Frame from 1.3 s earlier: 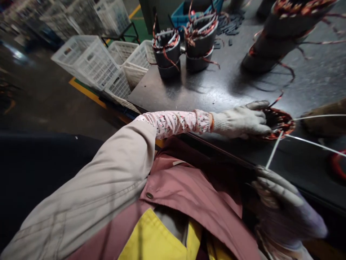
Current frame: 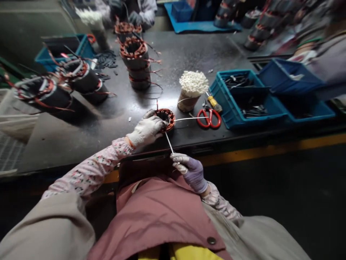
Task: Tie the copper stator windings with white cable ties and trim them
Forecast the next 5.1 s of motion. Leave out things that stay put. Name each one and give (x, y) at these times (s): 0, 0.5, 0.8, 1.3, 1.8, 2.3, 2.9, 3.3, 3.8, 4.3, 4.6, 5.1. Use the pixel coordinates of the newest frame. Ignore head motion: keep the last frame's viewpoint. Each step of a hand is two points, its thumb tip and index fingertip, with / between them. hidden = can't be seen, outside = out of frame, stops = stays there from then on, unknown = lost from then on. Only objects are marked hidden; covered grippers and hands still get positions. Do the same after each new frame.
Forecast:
yellow-handled awl: (213, 102) (213, 102) (213, 102) (213, 102) (211, 96) (198, 121) (179, 159) (176, 154) (188, 160) (211, 110) (217, 110) (217, 110)
white cable tie: (170, 144) (167, 142) (167, 143) (180, 147) hidden hidden hidden (187, 181) (206, 192) (194, 157) (187, 137) (169, 145)
right hand: (174, 163)/(172, 162) (172, 160)/(171, 158) (171, 163)/(169, 161) (185, 160)/(182, 158) (207, 105)/(206, 103) unknown

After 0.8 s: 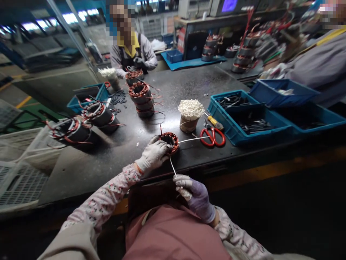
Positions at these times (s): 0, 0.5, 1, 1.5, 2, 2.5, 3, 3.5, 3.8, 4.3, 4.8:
yellow-handled awl: (213, 121) (213, 121) (210, 117) (201, 142) (187, 183) (183, 178) (196, 183) (212, 130) (216, 130) stops
white cable tie: (173, 167) (186, 170) hidden hidden hidden (199, 210) (222, 223) (202, 181) (191, 159) (176, 169) (177, 169)
right hand: (178, 188)/(176, 186) (192, 184)/(189, 182) (208, 125)/(207, 124) unknown

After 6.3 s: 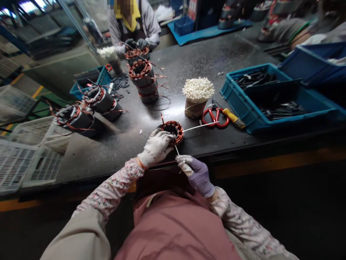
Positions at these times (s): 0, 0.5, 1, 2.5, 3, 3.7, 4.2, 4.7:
red-handled scissors: (215, 116) (215, 116) (215, 116) (215, 116) (215, 116) (208, 115) (217, 132) (199, 164)
white cable tie: (177, 152) (176, 148) (176, 145) (175, 138) (186, 161) stops
left hand: (173, 146)/(174, 138) (173, 144)/(174, 140) (171, 145)/(176, 144) (175, 147)/(176, 146) (173, 150)/(176, 140) (166, 159)/(167, 144) (172, 151)/(172, 145) (172, 151)/(172, 145)
right hand: (182, 164)/(178, 163) (178, 154)/(177, 154) (172, 147)/(174, 148) (172, 117)/(178, 128) (198, 136)/(196, 133) (207, 120)/(213, 116) (215, 134)/(218, 127) (193, 162)/(190, 149)

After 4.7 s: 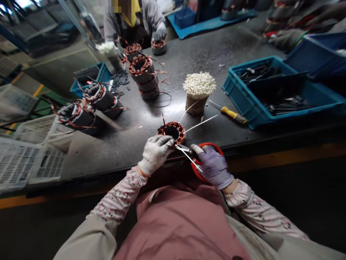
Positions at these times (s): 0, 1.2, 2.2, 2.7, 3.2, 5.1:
copper-wound stator: (172, 134) (171, 135) (170, 136) (157, 134) (134, 115) (132, 116)
copper-wound stator: (142, 69) (142, 69) (142, 69) (142, 69) (142, 69) (174, 133)
red-handled scissors: (201, 160) (202, 155) (208, 144) (213, 132) (218, 126) (222, 125)
left hand: (174, 148)/(174, 141) (171, 148)/(172, 142) (165, 150)/(169, 145) (160, 146)/(167, 130) (133, 114)/(137, 104) (169, 147)/(173, 137)
right hand: (195, 158)/(192, 146) (198, 152)/(195, 140) (202, 142)/(200, 132) (212, 132)/(209, 122) (221, 126)/(216, 125) (206, 94)/(205, 91)

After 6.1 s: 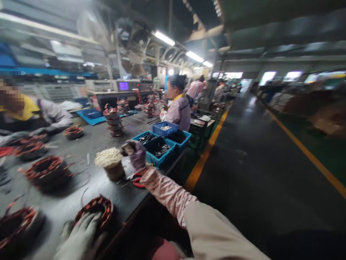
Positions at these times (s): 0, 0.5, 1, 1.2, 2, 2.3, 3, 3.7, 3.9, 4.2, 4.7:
white cable tie: hidden (117, 212) (116, 233) (115, 236) (104, 231) (103, 230) (104, 227) (104, 227) (103, 227) (103, 223) (101, 229)
right hand: (123, 143)/(126, 143) (141, 213)/(142, 210) (142, 253)/(136, 257) (142, 256)/(136, 259) (114, 237)/(110, 236) (114, 235)/(109, 235) (108, 229)/(108, 232) (107, 227)/(108, 229) (107, 227)/(109, 225) (106, 225)/(113, 225) (114, 228)/(116, 235)

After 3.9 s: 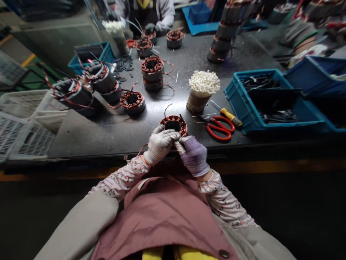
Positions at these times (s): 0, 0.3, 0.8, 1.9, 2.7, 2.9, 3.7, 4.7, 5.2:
copper-wound stator: (174, 127) (174, 128) (174, 127) (174, 129) (176, 129) (177, 129) (179, 128) (181, 126) (182, 125)
white cable tie: (176, 141) (177, 138) (176, 142) (194, 141) stops
left hand: (175, 138)/(179, 138) (175, 139)/(178, 134) (177, 141)/(177, 131) (168, 139)/(173, 138) (168, 141)/(172, 138) (171, 142)/(175, 137) (174, 141)/(178, 138) (181, 137)/(181, 127) (183, 136)/(183, 136)
right hand: (176, 142)/(177, 141) (177, 141)/(180, 144) (185, 150)/(184, 155) (181, 139)/(179, 136) (202, 93)/(205, 87) (198, 93)/(203, 89) unknown

